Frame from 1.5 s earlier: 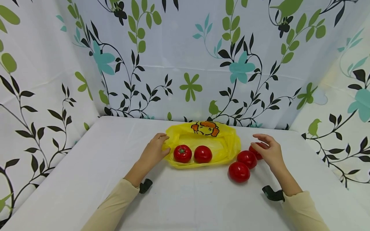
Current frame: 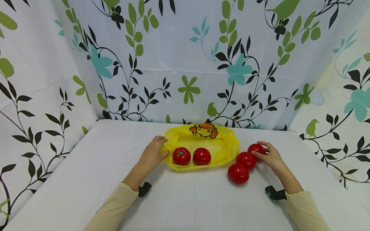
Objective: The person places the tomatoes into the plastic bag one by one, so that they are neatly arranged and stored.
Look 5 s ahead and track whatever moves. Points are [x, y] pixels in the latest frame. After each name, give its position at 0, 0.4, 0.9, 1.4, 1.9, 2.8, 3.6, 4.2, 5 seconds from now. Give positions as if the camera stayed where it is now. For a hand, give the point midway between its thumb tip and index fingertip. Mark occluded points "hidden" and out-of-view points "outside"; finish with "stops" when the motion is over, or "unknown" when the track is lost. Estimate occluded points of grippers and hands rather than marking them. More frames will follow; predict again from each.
red tomato: [257, 152] [256, 151] [257, 145] [251, 142] [241, 141] [228, 143] [223, 148] [223, 150] [222, 154]
right hand: [252, 146] [252, 146] [254, 138] [249, 135] [239, 134] [226, 138] [220, 144] [219, 147] [217, 150]

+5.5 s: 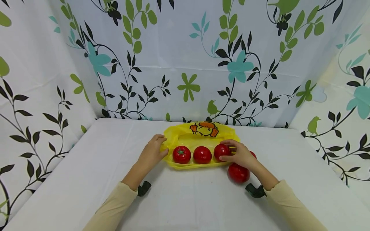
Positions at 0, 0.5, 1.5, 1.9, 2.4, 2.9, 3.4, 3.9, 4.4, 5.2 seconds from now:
right hand: [217, 150] [216, 150] [221, 147] [224, 145] [229, 145] [235, 146] [237, 152] [238, 154] [239, 154] [240, 148]

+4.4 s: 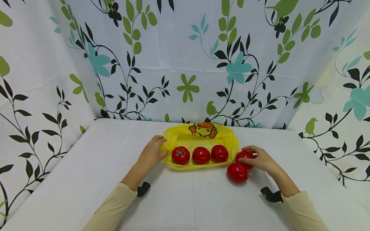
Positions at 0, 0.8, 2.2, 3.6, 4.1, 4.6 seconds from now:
red tomato: [245, 160] [245, 155] [239, 145] [231, 137] [228, 135] [227, 136]
right hand: [238, 155] [238, 148] [235, 137] [227, 131] [224, 130] [223, 130]

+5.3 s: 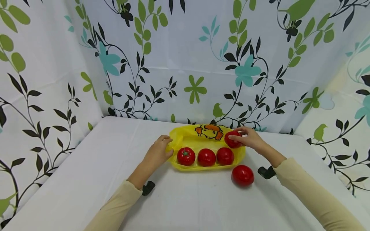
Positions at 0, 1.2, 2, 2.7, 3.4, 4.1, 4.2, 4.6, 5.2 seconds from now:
right hand: [229, 134] [226, 138] [228, 139] [233, 141] [236, 144] [240, 151] [239, 154] [239, 163] [239, 172]

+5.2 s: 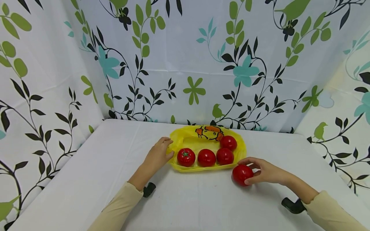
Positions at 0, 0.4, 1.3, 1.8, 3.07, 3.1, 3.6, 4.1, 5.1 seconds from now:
red tomato: [243, 175] [242, 175] [239, 170] [236, 164] [226, 146] [226, 146] [218, 143] [214, 141] [205, 139]
right hand: [238, 171] [238, 171] [236, 166] [232, 160] [224, 142] [224, 141] [216, 140] [211, 138] [203, 136]

